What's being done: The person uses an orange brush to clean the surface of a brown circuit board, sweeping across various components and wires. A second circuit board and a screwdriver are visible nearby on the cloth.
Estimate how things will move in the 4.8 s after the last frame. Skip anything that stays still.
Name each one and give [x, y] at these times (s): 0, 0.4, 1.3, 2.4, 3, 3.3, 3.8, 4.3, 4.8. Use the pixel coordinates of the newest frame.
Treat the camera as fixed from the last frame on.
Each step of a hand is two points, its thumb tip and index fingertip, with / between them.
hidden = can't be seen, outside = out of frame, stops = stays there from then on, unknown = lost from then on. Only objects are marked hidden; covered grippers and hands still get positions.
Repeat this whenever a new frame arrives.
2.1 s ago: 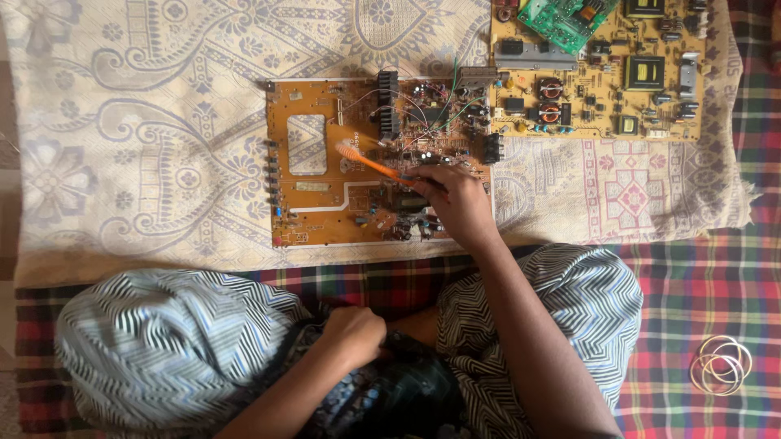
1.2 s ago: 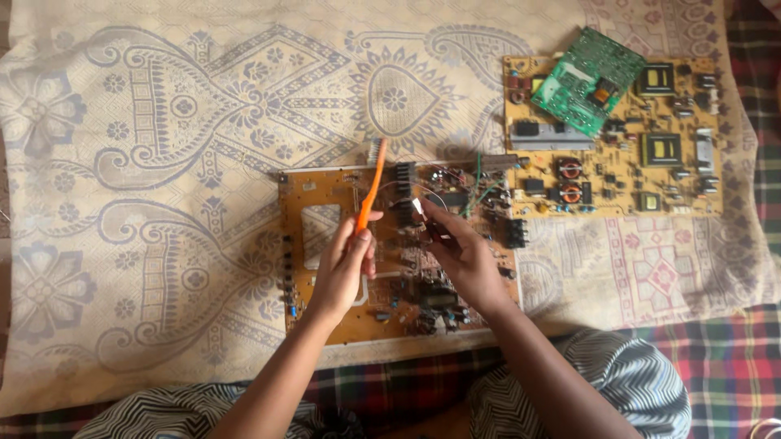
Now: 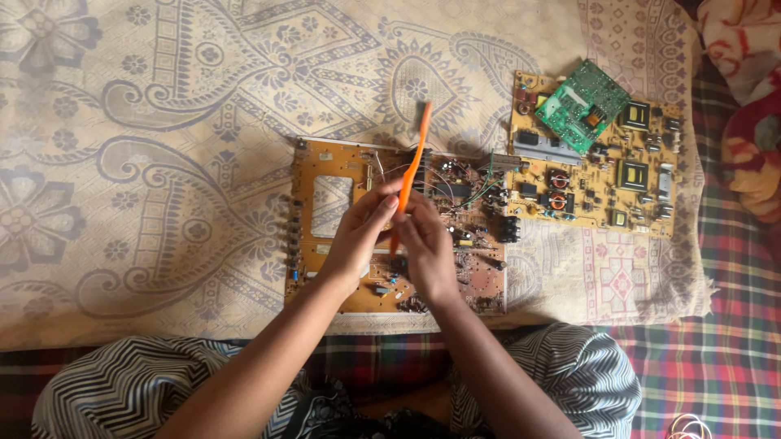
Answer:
orange toothbrush: [410, 174] [433, 199] [360, 181] [368, 187] [371, 189] [368, 203] [363, 204] [367, 194] [372, 202]
left hand: [393, 199]/[407, 184] [312, 186]/[321, 159] [313, 206]/[300, 171] [321, 206]/[307, 171] stops
right hand: [398, 215]/[387, 210] [455, 232]/[449, 209] [351, 245]/[367, 190] [361, 229]/[374, 188] [363, 235]/[373, 193] [356, 264]/[373, 207] [349, 274]/[369, 207] [364, 251]/[375, 201] [366, 257]/[377, 203]

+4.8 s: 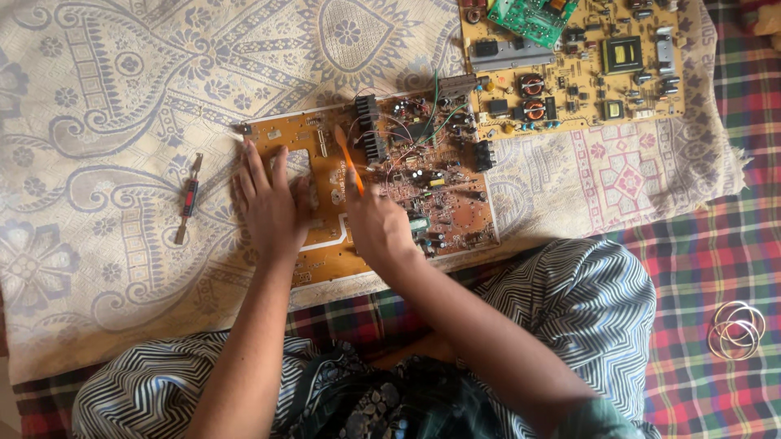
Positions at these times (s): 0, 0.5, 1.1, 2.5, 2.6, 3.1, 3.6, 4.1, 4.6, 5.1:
orange toothbrush: [353, 168] [388, 159] [389, 154] [384, 149] [381, 146] [368, 136] [376, 135] [403, 137] [403, 149] [405, 158]
left hand: [303, 181]/[280, 148] [314, 205]/[290, 162] [326, 197]/[301, 151] [330, 196]/[303, 150] stops
right hand: [360, 226]/[358, 168] [413, 200]/[400, 157] [409, 184]/[398, 157] [403, 189]/[391, 153] [399, 184]/[388, 150] [391, 171]/[376, 139] [395, 172]/[386, 141] [422, 168]/[410, 142] [420, 182]/[407, 154] [433, 181]/[414, 161]

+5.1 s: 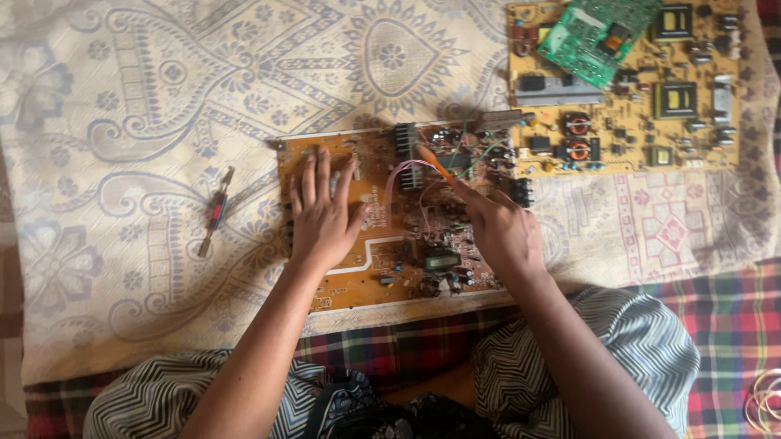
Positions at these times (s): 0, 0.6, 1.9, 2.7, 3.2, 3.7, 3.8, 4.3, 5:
orange toothbrush: [449, 179] [449, 171] [474, 139] [492, 142] [486, 141] [471, 153] [478, 153] [319, 144] [289, 141]
left hand: [369, 204]/[349, 157] [364, 201]/[346, 155] [351, 185]/[329, 144] [350, 181]/[331, 135] [352, 178]/[332, 135] [351, 178]/[331, 135] [352, 178]/[330, 134] [319, 171]/[331, 163] [278, 163]/[281, 153]
right hand: [475, 204]/[459, 182] [470, 193]/[451, 166] [507, 155]/[492, 147] [532, 144]/[513, 147] [528, 146]/[508, 140] [505, 161]/[484, 150] [497, 167]/[485, 154] [361, 223]/[354, 197] [387, 223]/[384, 212]

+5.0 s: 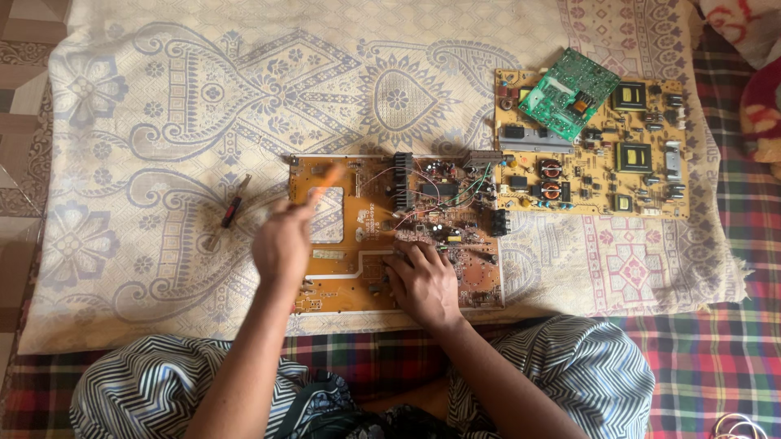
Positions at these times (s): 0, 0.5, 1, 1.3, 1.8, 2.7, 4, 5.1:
orange toothbrush: [315, 195] [289, 193] [291, 194] [335, 204] [326, 240] [352, 240] [357, 221] [412, 231]
left hand: [302, 211]/[306, 204] [286, 209]/[287, 203] [284, 213]/[285, 202] [324, 222]/[325, 222] [313, 254]/[318, 246] [339, 250]/[349, 240] [339, 228]/[349, 217] [340, 252]/[337, 239]
right hand: [391, 267]/[389, 258] [393, 268]/[390, 260] [395, 269]/[391, 262] [394, 270]/[391, 264] [394, 275]/[391, 267] [394, 279]/[391, 272] [409, 281]/[395, 258] [435, 252]/[435, 252]

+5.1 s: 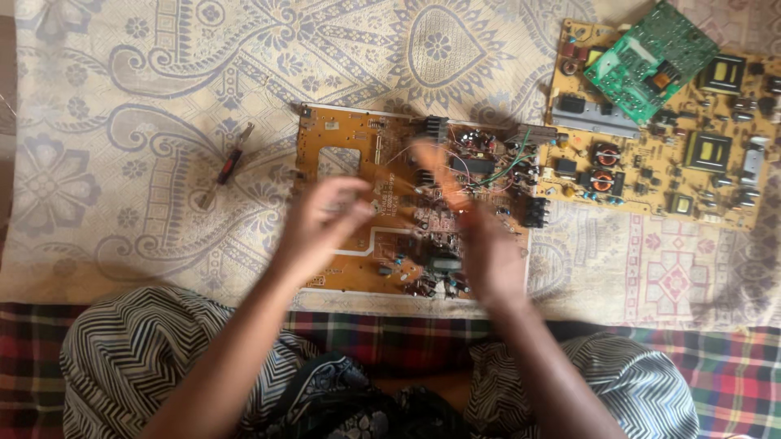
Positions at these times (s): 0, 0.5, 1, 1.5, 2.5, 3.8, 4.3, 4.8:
orange toothbrush: [449, 185] [580, 166] [624, 63] [457, 114] [490, 140] [493, 122] [486, 120] [557, 78]
large brown circuit board: [415, 204] [413, 195] [417, 102] stops
left hand: [367, 209]/[363, 190] [320, 173]/[291, 170] [303, 75]/[266, 62] [426, 204]/[416, 151] [420, 210]/[412, 165] [417, 208]/[411, 165] [416, 206]/[412, 162] [422, 201]/[417, 163]
right hand: [474, 215]/[471, 212] [522, 204]/[548, 202] [552, 119]/[579, 116] [477, 147]/[477, 148] [505, 178]/[504, 144] [539, 125]/[509, 120] [547, 126]/[505, 119] [587, 126]/[573, 102]

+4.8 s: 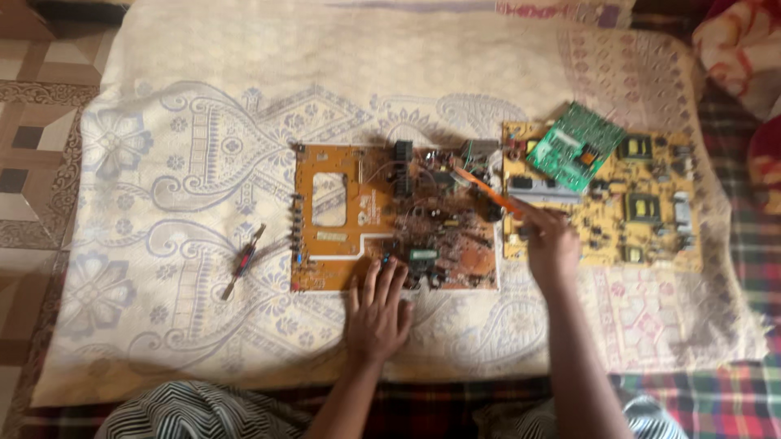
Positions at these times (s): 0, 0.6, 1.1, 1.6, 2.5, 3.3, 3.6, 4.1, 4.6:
orange toothbrush: [494, 195] [427, 196] [426, 199] [450, 194] [447, 178] [448, 187] [458, 204] [464, 200] [459, 191]
left hand: [411, 302]/[402, 270] [384, 221]/[376, 191] [383, 221]/[375, 193] [389, 225]/[376, 198] [392, 241]/[376, 195] [396, 238]/[376, 196] [398, 238]/[378, 195] [392, 243]/[379, 193] [397, 237]/[376, 194]
right hand: [527, 225]/[510, 209] [443, 222]/[434, 204] [439, 232]/[432, 213] [462, 216]/[455, 200] [452, 207]/[449, 191] [456, 212]/[452, 192] [470, 231]/[464, 215] [471, 225]/[469, 207] [467, 219]/[464, 200]

